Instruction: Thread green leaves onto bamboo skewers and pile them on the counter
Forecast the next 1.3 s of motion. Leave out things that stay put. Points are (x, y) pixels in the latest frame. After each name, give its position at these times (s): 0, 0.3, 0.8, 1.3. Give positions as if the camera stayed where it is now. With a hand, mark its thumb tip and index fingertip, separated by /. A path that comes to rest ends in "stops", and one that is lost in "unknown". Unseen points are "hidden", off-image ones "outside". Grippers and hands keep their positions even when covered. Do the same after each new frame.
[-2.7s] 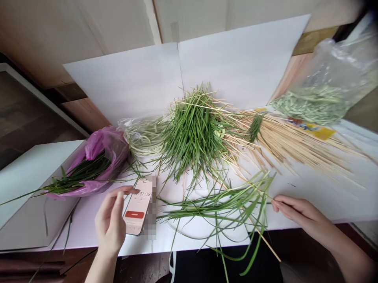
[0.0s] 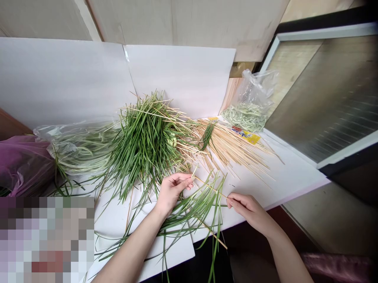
single long green leaf: (174, 200) (174, 201) (175, 202) (178, 211)
left hand: (195, 180)/(194, 178) (195, 181)/(194, 180) (195, 179)/(193, 180) (199, 184)/(196, 188)

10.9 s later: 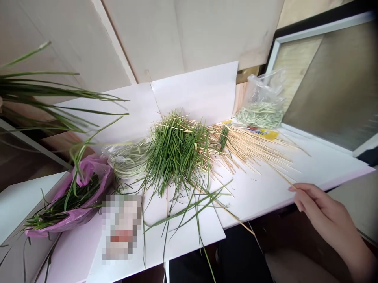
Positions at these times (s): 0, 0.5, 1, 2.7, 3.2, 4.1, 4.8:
bamboo skewer: (282, 176) (280, 143) hidden (226, 181) (224, 184) stops
bunch of long green leaves: hidden (191, 156) (196, 195) (197, 200) stops
right hand: (296, 194)/(292, 194) (302, 176)/(309, 193) unknown

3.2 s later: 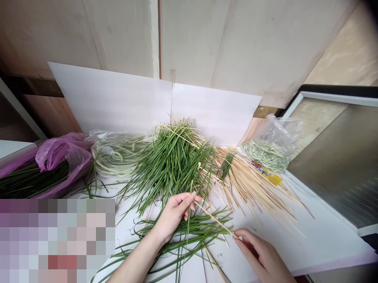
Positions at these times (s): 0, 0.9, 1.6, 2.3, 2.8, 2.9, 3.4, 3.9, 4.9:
bamboo skewer: (223, 226) (224, 228) (227, 228) stops
single long green leaf: (185, 238) (184, 240) (186, 244) (186, 250) (185, 250) (185, 250) (186, 251) stops
left hand: (196, 194)/(201, 202) (198, 196)/(195, 201) (196, 194)/(199, 194) (200, 199)/(197, 201) stops

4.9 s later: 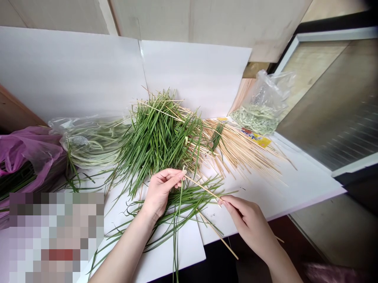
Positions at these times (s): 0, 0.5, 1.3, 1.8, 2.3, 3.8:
bamboo skewer: (215, 196) (214, 196) (218, 192) (244, 181) (242, 187) (233, 183)
single long green leaf: (178, 222) (183, 224) (201, 231) (228, 227) (227, 226) (218, 229)
left hand: (186, 174)/(184, 175) (189, 177)/(186, 180) (211, 208)/(213, 198) (202, 203)/(215, 185) (201, 205)/(216, 198) (197, 190)/(204, 180)
right hand: (226, 202)/(218, 206) (226, 201)/(218, 207) (232, 200)/(227, 208) (260, 194)/(253, 200) (254, 197)/(249, 205) (244, 191)/(238, 193)

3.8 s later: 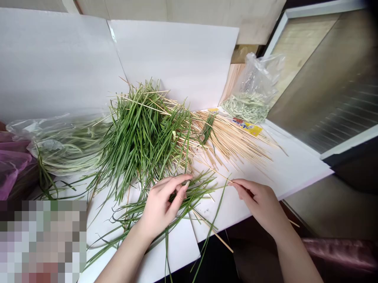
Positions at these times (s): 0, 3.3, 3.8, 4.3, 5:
bamboo skewer: (224, 177) hidden hidden (236, 195) (224, 203)
single long green leaf: (211, 226) hidden hidden (224, 203) (211, 211)
green leaf with pale stem: hidden hidden hidden (178, 197) (177, 212)

